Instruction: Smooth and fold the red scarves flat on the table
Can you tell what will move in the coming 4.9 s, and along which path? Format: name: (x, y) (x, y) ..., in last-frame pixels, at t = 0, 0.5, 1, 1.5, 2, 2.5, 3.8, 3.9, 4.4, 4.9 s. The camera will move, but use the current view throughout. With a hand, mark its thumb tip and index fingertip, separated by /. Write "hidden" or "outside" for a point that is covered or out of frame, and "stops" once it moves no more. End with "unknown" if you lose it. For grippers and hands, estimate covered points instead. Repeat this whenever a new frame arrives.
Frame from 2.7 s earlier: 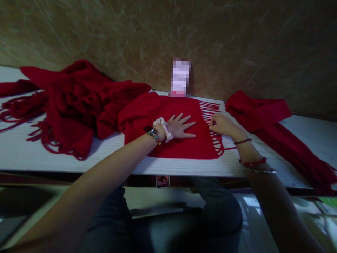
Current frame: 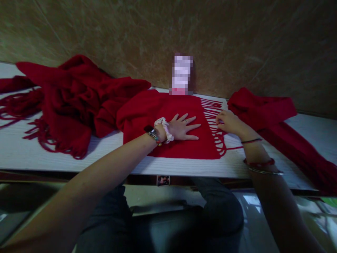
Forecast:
right hand: (219, 125)/(217, 126) (213, 126)/(210, 126) (217, 132)/(214, 135) (216, 135)/(214, 138) (228, 140)/(223, 141) (244, 141)/(240, 143) (228, 147)/(222, 148) (225, 147)/(220, 149) (235, 146)/(229, 138) (220, 133)/(217, 122)

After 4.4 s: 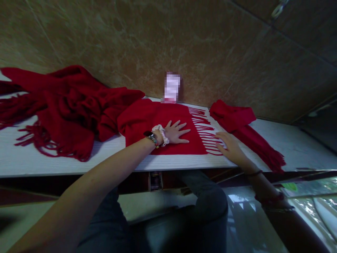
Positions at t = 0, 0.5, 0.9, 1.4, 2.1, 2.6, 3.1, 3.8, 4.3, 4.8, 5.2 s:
red fringed scarf: (155, 119) (156, 118) (156, 119) (155, 118) (155, 118) (160, 129) (154, 129) (153, 130) stops
red fringed scarf: (61, 113) (61, 113) (61, 113) (61, 113) (61, 113) (61, 113) (45, 102) outside stops
left hand: (189, 142)/(189, 130) (189, 133)/(187, 123) (184, 132)/(179, 123) (183, 132)/(179, 122) (182, 132)/(178, 121) (151, 107)/(148, 98) (97, 112)/(94, 101) (125, 124)/(130, 114) (93, 131)/(103, 119) (92, 133)/(100, 122) (77, 129)/(93, 123)
right hand: (216, 144)/(211, 138) (205, 134)/(202, 126) (193, 125)/(192, 120) (187, 119)/(187, 113) (186, 123)/(184, 117) (189, 124)/(187, 118) (189, 124)/(187, 118) (180, 123)/(178, 114) (184, 131)/(181, 123) (183, 131)/(180, 124) (179, 131)/(177, 122)

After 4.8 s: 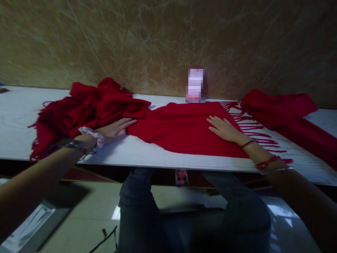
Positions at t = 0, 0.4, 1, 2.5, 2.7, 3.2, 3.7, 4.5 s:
red fringed scarf: (179, 129) (178, 129) (178, 128) (180, 130) (179, 129) (172, 129) (163, 131) (163, 141)
red fringed scarf: (78, 114) (78, 114) (78, 114) (78, 114) (78, 114) (80, 103) (63, 113) (63, 116)
left hand: (130, 131)/(135, 122) (120, 128)/(131, 123) (154, 128)/(160, 123) (166, 114)/(163, 107) (165, 117)/(162, 108) (117, 103)/(110, 96) (125, 115)/(123, 102) (124, 130)/(129, 121)
right hand: (209, 128)/(206, 120) (205, 128)/(202, 119) (197, 131)/(193, 122) (199, 126)/(197, 118) unknown

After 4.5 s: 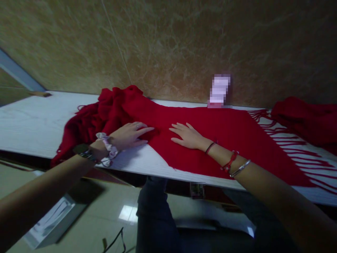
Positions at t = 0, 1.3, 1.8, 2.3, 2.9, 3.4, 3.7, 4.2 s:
red fringed scarf: (184, 149) (186, 131) (177, 141) (180, 141) (188, 139) (192, 140) (191, 140) (188, 140)
right hand: (172, 139)/(169, 130) (169, 145)/(163, 142) (179, 140)/(177, 127) (186, 145)/(185, 132) (221, 130)/(222, 122) (210, 128)/(211, 117) (210, 130)/(208, 121) (208, 121)/(209, 113)

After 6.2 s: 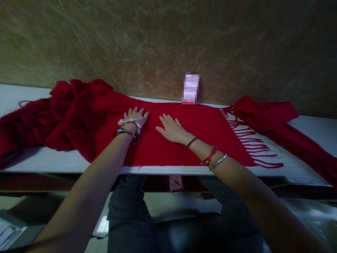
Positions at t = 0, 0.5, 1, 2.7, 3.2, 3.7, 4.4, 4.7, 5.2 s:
red fringed scarf: (161, 141) (163, 135) (164, 135) (165, 137) (167, 139) (167, 137) (174, 140) stops
right hand: (159, 127)/(162, 117) (227, 131)/(224, 124) (176, 141)/(173, 130) (205, 112)/(204, 107) (204, 109)/(203, 107) (209, 110)/(207, 108) (241, 138)/(234, 138) (244, 147)/(236, 144) (238, 150)/(228, 149)

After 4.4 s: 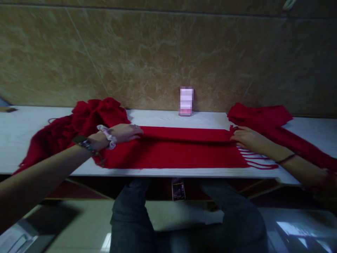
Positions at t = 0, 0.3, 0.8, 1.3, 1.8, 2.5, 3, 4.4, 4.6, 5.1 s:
red fringed scarf: (171, 146) (172, 147) (171, 148) (170, 149) (171, 152) (174, 140) (167, 130) (169, 131) stops
left hand: (139, 135)/(142, 136) (138, 148)/(142, 147) (143, 146)/(145, 147) (143, 162)/(145, 163) (141, 164)/(140, 167) (170, 133)/(171, 127) (180, 151)/(182, 140) (184, 148)/(186, 148) stops
right hand: (235, 142)/(229, 142) (239, 150)/(231, 148) (232, 154)/(223, 153) (239, 161)/(231, 159) (243, 170)/(242, 174) (209, 137)/(206, 131) (204, 147)/(200, 143) (205, 145)/(203, 149) stops

